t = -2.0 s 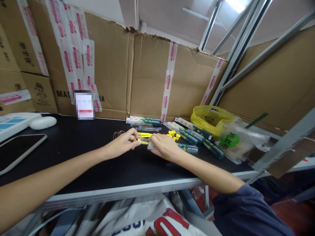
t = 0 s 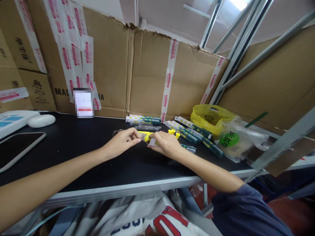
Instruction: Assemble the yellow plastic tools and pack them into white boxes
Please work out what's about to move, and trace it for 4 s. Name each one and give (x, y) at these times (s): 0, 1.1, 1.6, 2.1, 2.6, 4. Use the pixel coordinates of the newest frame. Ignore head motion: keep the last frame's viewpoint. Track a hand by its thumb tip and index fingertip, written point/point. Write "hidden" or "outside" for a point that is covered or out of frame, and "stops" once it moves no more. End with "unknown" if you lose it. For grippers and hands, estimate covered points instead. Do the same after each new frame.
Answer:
long white and green box: (173, 146) (171, 145) (171, 146) (171, 145) (169, 147) (158, 139)
left hand: (142, 140)/(139, 140) (141, 141)/(141, 143) (144, 143)/(142, 143) (142, 140)/(139, 143) (142, 144)/(140, 148) (136, 136)/(135, 135)
right hand: (148, 147)/(151, 139) (145, 149)/(149, 134) (144, 150)/(150, 138) (146, 147)/(152, 137) (142, 152)/(147, 142) (152, 140)/(152, 133)

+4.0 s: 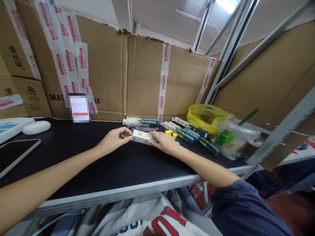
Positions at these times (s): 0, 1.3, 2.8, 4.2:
long white and green box: (155, 140) (154, 141) (153, 141) (140, 134)
left hand: (133, 138)/(132, 137) (132, 137)/(129, 136) (134, 136)/(129, 135) (121, 130)/(123, 128)
right hand: (149, 142)/(149, 135) (149, 143)/(147, 136) (148, 145)/(147, 136) (156, 139)/(157, 133)

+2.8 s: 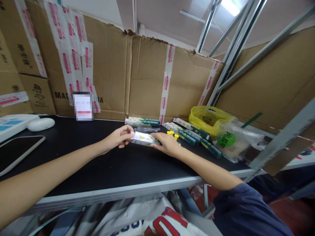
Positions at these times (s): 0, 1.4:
long white and green box: (155, 141) (142, 133)
left hand: (137, 136)/(131, 134) (124, 130)/(125, 127)
right hand: (150, 145)/(149, 136) (157, 139)/(159, 134)

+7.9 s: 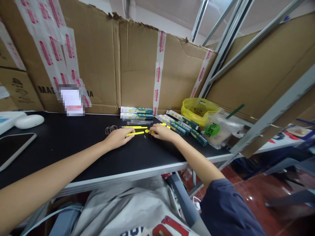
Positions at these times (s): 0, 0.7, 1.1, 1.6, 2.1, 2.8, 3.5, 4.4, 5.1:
small yellow plastic cap: (152, 133) (146, 128) (143, 127) (143, 126) (142, 127) (142, 129) (140, 132) (139, 126) hidden
left hand: (133, 136)/(133, 136) (134, 134)/(134, 135) (134, 131)/(133, 132) (134, 132)/(134, 132) (134, 132)/(133, 132) (135, 132)/(135, 132) (136, 134)/(137, 134) (134, 131)/(133, 128) (135, 134)/(135, 136)
right hand: (153, 135)/(150, 135) (142, 129)/(145, 126) (141, 125)/(145, 126) (142, 126)/(146, 123) (140, 129)/(143, 127) (141, 131)/(142, 127) (138, 130)/(142, 133) (150, 129)/(150, 130) (140, 133)/(144, 134)

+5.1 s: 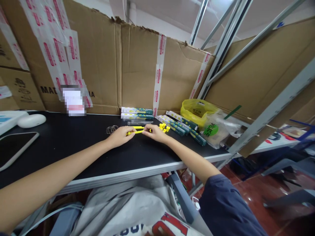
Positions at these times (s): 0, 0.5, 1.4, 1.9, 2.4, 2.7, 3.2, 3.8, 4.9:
yellow plastic tool: (135, 132) (129, 125) (117, 117) (126, 129) (122, 132) (126, 131) (127, 131) (130, 130) (131, 134)
bunch of metal wire loops: (112, 129) (114, 131) (117, 134) (136, 135) (135, 132) stops
left hand: (136, 134)/(136, 135) (130, 126)/(131, 126) (120, 117)/(121, 117) (125, 133)/(126, 132) (125, 134)/(122, 136) (127, 133)/(126, 135) (132, 132)/(129, 134) (133, 131)/(131, 135) (133, 135)/(131, 139)
right hand: (141, 133)/(144, 134) (139, 134)/(139, 132) (125, 137)/(123, 138) (143, 135)/(141, 137) (139, 134)/(138, 135) (135, 135)/(133, 133) (134, 132)/(136, 133) (135, 129)/(138, 130) (134, 136)/(137, 136)

